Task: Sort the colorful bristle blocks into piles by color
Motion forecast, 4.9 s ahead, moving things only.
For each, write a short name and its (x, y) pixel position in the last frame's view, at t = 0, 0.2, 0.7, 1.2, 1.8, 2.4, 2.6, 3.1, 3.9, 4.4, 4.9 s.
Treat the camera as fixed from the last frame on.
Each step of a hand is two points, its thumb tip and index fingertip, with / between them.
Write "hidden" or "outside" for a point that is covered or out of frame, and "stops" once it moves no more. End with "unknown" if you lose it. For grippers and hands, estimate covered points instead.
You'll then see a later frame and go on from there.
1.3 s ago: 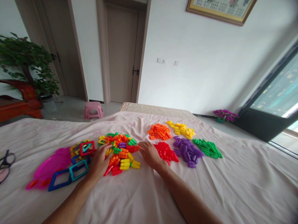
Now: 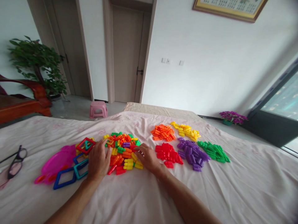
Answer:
orange bristle block: hidden hidden hidden (127, 157) (139, 148) (157, 131) hidden hidden hidden hidden hidden
green bristle block: (121, 150) (121, 150) (121, 150) (121, 153) (119, 152) (121, 152) (122, 152) (125, 155) (204, 139) hidden hidden
left hand: (111, 148)/(109, 139) (111, 149)/(111, 140) (114, 149)/(116, 143) (119, 152)/(119, 151) (115, 150)/(116, 149) (117, 152)/(118, 149) (117, 153)/(118, 150) (120, 155)/(121, 152) (112, 149)/(112, 143) stops
right hand: (136, 152)/(133, 151) (131, 153)/(131, 152) (134, 150)/(133, 152) (132, 152)/(132, 158) (143, 145)/(142, 149) (154, 137)/(154, 134) (141, 144)/(139, 142) (128, 156)/(125, 154) (207, 140)/(208, 140) (172, 144)/(169, 142) (138, 162)/(135, 160)

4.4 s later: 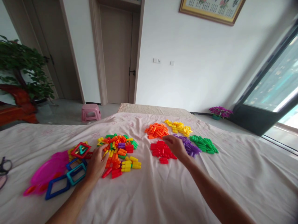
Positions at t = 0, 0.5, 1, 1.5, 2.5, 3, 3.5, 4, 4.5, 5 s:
yellow bristle block: (137, 165) (136, 165) (166, 130) hidden hidden hidden hidden hidden hidden hidden
yellow bristle block: hidden hidden (137, 165) (137, 165) (138, 157) (137, 157) (159, 138) hidden hidden hidden
small green bristle block: hidden hidden (131, 165) (131, 165) (130, 158) (127, 159) (134, 181) (134, 181) (134, 181) (135, 184)
left hand: (107, 152)/(107, 145) (108, 152)/(108, 146) (108, 152)/(108, 146) (108, 152)/(108, 146) (118, 158)/(121, 150) (124, 160)/(125, 158) (112, 153)/(113, 148) (109, 153)/(109, 148) stops
right hand: (166, 141)/(163, 139) (134, 161)/(131, 160) (165, 131)/(163, 132) unknown

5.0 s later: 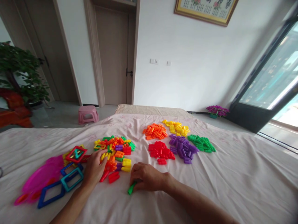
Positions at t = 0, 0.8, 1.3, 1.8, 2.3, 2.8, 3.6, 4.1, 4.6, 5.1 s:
small green bristle block: (132, 187) (205, 141) hidden hidden hidden hidden hidden hidden hidden hidden
left hand: (105, 156)/(107, 151) (105, 156)/(106, 150) (101, 155)/(95, 145) (102, 151)/(95, 143) (109, 142)/(111, 139) (114, 151)/(115, 144) (114, 163)/(114, 151) (107, 158)/(109, 152) stops
right hand: (131, 193)/(131, 187) (203, 140)/(204, 139) (152, 146)/(149, 142) (135, 154)/(135, 143) (136, 153)/(136, 143) (138, 154)/(133, 144) (134, 152)/(134, 143) (135, 149)/(134, 148) stops

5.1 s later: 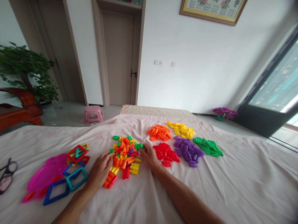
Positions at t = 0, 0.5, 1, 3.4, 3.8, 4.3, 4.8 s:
green bristle block: (139, 147) (140, 147) (139, 147) (197, 140) hidden hidden hidden
yellow bristle block: (135, 169) (135, 169) (135, 169) (135, 169) (135, 171) (147, 158) (181, 129)
right hand: (140, 150)/(140, 150) (140, 150)/(140, 149) (140, 150)/(140, 151) (196, 134)/(195, 131) (140, 165)/(139, 162) (145, 162)/(144, 156) (179, 130)/(180, 124)

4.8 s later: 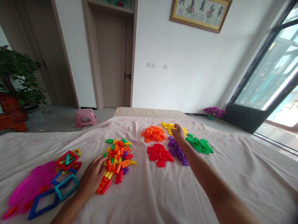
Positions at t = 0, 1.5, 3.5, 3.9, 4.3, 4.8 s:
small yellow bristle block: (133, 162) (164, 128) hidden hidden hidden hidden
right hand: (172, 130)/(173, 125) (164, 130)/(163, 127) unknown

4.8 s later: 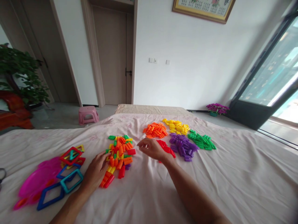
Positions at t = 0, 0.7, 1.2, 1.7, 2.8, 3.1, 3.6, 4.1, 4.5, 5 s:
purple bristle block: (128, 166) (127, 163) (156, 136) (174, 135) hidden hidden hidden hidden hidden hidden
orange bristle block: hidden hidden hidden hidden (134, 148) (135, 147) (156, 126) hidden hidden hidden
orange bristle block: hidden hidden hidden hidden hidden hidden (138, 140) (138, 141) (142, 138) (159, 129)
heap of mixed-color bristle blocks: (119, 157) (119, 157) (119, 157) (118, 157) (121, 152) stops
left hand: (108, 160)/(111, 154) (108, 160)/(111, 154) (108, 161)/(111, 154) (110, 169)/(111, 153) unknown
right hand: (142, 148)/(138, 146) (127, 168)/(129, 162) (157, 138)/(158, 137) (176, 133)/(175, 131) (132, 157)/(131, 153) (133, 155)/(133, 153) (154, 129)/(154, 125) (138, 142)/(139, 141) (143, 138)/(144, 138) (159, 131)/(160, 129)

